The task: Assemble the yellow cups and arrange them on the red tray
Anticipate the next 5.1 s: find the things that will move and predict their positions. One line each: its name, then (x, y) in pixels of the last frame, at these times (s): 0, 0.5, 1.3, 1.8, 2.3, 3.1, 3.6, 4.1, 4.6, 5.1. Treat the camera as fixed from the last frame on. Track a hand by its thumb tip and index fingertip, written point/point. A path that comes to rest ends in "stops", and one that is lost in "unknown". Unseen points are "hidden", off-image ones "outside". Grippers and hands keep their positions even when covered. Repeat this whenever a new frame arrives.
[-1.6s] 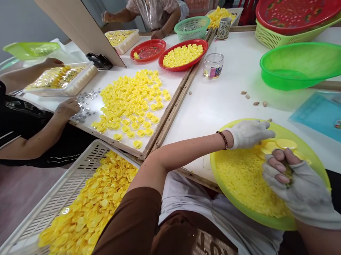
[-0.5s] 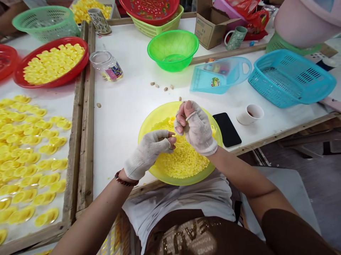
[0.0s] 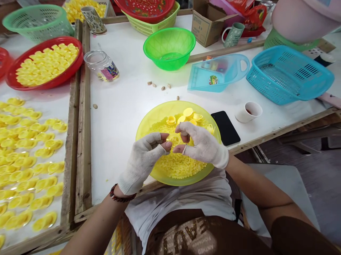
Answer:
yellow plastic cup: (173, 140) (171, 141) (138, 150) (52, 160) (57, 161) hidden hidden hidden hidden hidden
yellow plastic cup: hidden hidden hidden hidden hidden hidden hidden (137, 144) (170, 140) (174, 138)
left hand: (174, 143)/(169, 137) (171, 144)/(168, 139) (116, 175)/(116, 159) (15, 238)/(20, 230) unknown
right hand: (173, 148)/(177, 138) (177, 142)/(176, 140) (138, 158)/(135, 149) (53, 164)/(57, 158) (60, 163)/(61, 158) (205, 94)/(202, 95) (180, 130)/(180, 133) (170, 169)/(167, 167) (170, 106)/(174, 122) (176, 103)/(179, 117)

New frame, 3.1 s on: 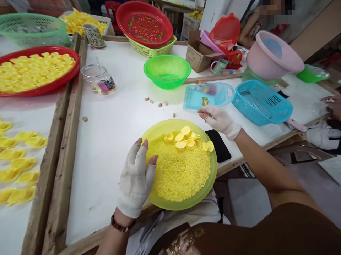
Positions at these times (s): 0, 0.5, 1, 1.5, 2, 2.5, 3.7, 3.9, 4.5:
yellow plastic cup: hidden hidden (144, 167) (172, 161) (176, 158) (174, 157) (21, 219) outside outside
yellow plastic cup: hidden hidden hidden hidden hidden hidden (165, 143) (163, 144) (156, 164)
left hand: (156, 158)/(153, 144) (161, 165)/(159, 151) (149, 161)/(154, 153) (170, 157)/(173, 162) (172, 157)/(171, 156) (170, 158)/(166, 155) (48, 191)/(53, 191) (124, 173)/(121, 164) (157, 168)/(153, 157)
right hand: (202, 117)/(199, 117) (180, 149)/(179, 152) (169, 191)/(166, 189) (179, 131)/(179, 143) (183, 128)/(182, 139) (181, 156)/(181, 159) (169, 142)/(172, 141) (168, 143)/(169, 144) (168, 176)/(175, 177)

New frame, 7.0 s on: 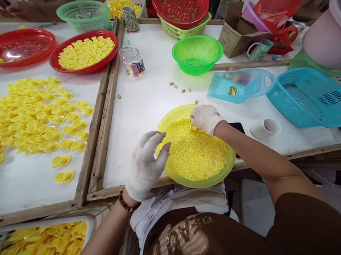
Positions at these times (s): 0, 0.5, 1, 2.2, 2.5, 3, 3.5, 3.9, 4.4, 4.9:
yellow plastic cup: (193, 127) (172, 135) (184, 143) (192, 146) (188, 143) (160, 144) (113, 155) (79, 163) stops
yellow plastic cup: hidden (201, 126) (201, 126) (201, 126) (201, 126) (201, 126) (195, 125) (197, 125) (176, 141) (190, 147)
left hand: (166, 144)/(165, 135) (172, 141)/(171, 132) (187, 148)/(184, 140) (193, 152)/(191, 147) (188, 148)/(187, 139) (163, 148)/(157, 141) unknown
right hand: (192, 117)/(196, 119) (185, 148)/(186, 149) (201, 116)/(200, 132) (201, 114)/(196, 124) (209, 117)/(207, 124) (195, 154)/(199, 158) (198, 126)/(195, 124) (197, 130)/(191, 121) (187, 147)/(190, 145) (199, 108)/(196, 123)

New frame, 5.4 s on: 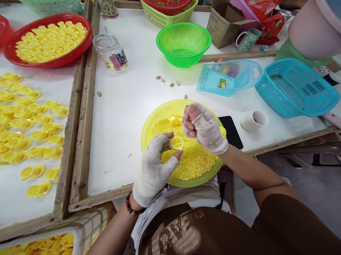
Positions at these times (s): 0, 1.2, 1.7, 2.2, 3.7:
yellow plastic cup: (176, 143) (175, 144) hidden hidden (8, 196)
yellow plastic cup: (222, 132) hidden (216, 136) (168, 142) (182, 142)
left hand: (179, 152)/(173, 138) (179, 151)/(175, 139) (33, 171)/(10, 176) (77, 170)/(68, 164) (183, 147)/(179, 142)
right hand: (190, 105)/(189, 120) (182, 132)/(185, 136) (219, 139)/(208, 128) (177, 146)/(173, 129) (190, 99)/(186, 118)

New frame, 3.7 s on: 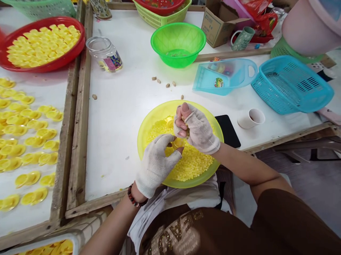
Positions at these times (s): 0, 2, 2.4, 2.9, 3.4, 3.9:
yellow plastic cup: (178, 143) hidden outside stops
yellow plastic cup: hidden (169, 122) (159, 143) (166, 148) (177, 151) (175, 148)
right hand: (184, 100)/(181, 119) (171, 122)/(172, 124) (174, 148)/(171, 149) (176, 130)/(185, 142) (180, 111)/(179, 130) (171, 154)/(174, 143)

